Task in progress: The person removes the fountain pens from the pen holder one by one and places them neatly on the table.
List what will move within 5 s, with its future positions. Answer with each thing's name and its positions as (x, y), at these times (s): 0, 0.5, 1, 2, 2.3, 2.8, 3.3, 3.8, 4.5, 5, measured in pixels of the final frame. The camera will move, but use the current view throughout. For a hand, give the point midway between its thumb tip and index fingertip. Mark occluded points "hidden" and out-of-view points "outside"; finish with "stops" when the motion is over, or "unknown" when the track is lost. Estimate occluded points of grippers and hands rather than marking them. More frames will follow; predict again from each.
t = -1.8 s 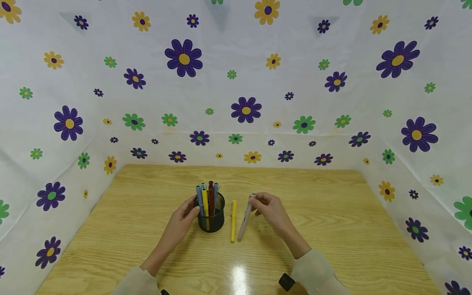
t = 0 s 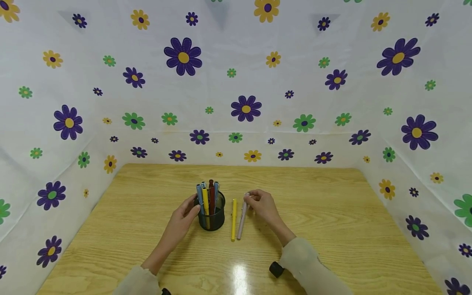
right hand: (247, 194) (245, 197) (244, 197) (245, 196) (242, 194) (232, 190) (225, 185) (220, 182) (215, 184) (221, 182)

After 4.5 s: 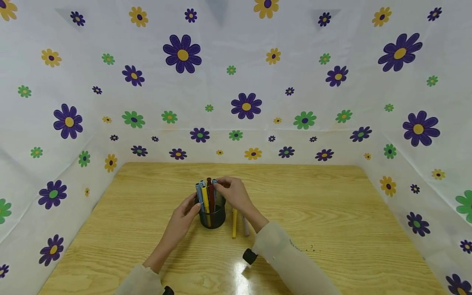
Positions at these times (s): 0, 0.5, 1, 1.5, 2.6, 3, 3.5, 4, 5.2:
blue fountain pen: (216, 197) (219, 195) (220, 195) (225, 191) (233, 188) (235, 186) (243, 183) (253, 185) (268, 193)
right hand: (216, 182) (222, 181) (228, 179) (235, 176) (245, 174) (248, 174) (256, 171) (264, 171) (276, 177)

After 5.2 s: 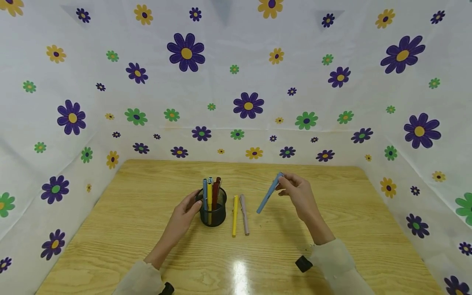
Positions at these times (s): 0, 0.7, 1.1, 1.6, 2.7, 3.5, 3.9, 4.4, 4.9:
blue fountain pen: (269, 193) (267, 201) (265, 204) (264, 206) (258, 206) (257, 206) (253, 209) (253, 213) (251, 217)
right hand: (278, 176) (273, 183) (270, 185) (268, 187) (263, 187) (258, 187) (255, 190) (254, 193) (252, 189)

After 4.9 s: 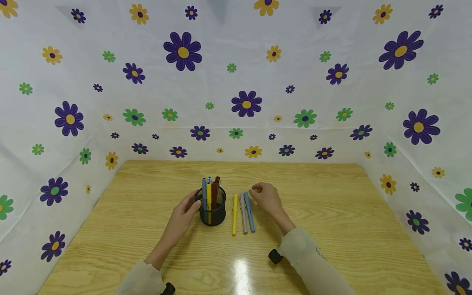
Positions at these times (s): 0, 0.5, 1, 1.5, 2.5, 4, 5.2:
dark red fountain pen: (216, 193) (216, 193) (216, 193) (216, 193) (213, 193) (229, 184) (242, 179)
right hand: (251, 188) (240, 183) (228, 179) (221, 179) (213, 182) (239, 172) (251, 170)

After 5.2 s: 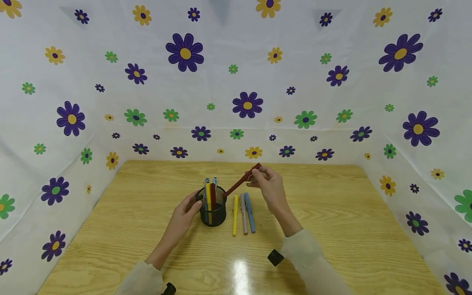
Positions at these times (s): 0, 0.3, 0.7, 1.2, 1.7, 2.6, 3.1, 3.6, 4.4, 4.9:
dark red fountain pen: (243, 179) (252, 180) (266, 184) (276, 189) (284, 193) (285, 198) (282, 201) (276, 204) (269, 207) (266, 209)
right hand: (252, 170) (261, 170) (273, 171) (282, 175) (289, 177) (289, 182) (285, 185) (280, 188) (271, 192) (268, 192)

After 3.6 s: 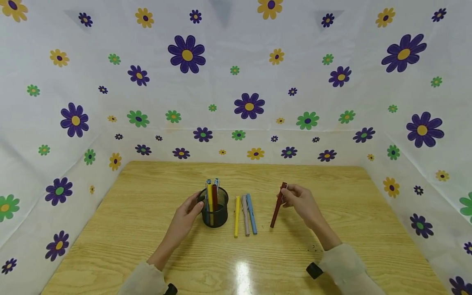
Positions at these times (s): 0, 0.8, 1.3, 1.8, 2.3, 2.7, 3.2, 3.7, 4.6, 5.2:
dark red fountain pen: (278, 206) (271, 209) (269, 211) (266, 211) (264, 212) (264, 214) (262, 215) (260, 216) (257, 220) (257, 220)
right hand: (282, 189) (273, 193) (270, 193) (265, 192) (263, 193) (262, 194) (260, 195) (260, 196) (251, 189) (240, 185)

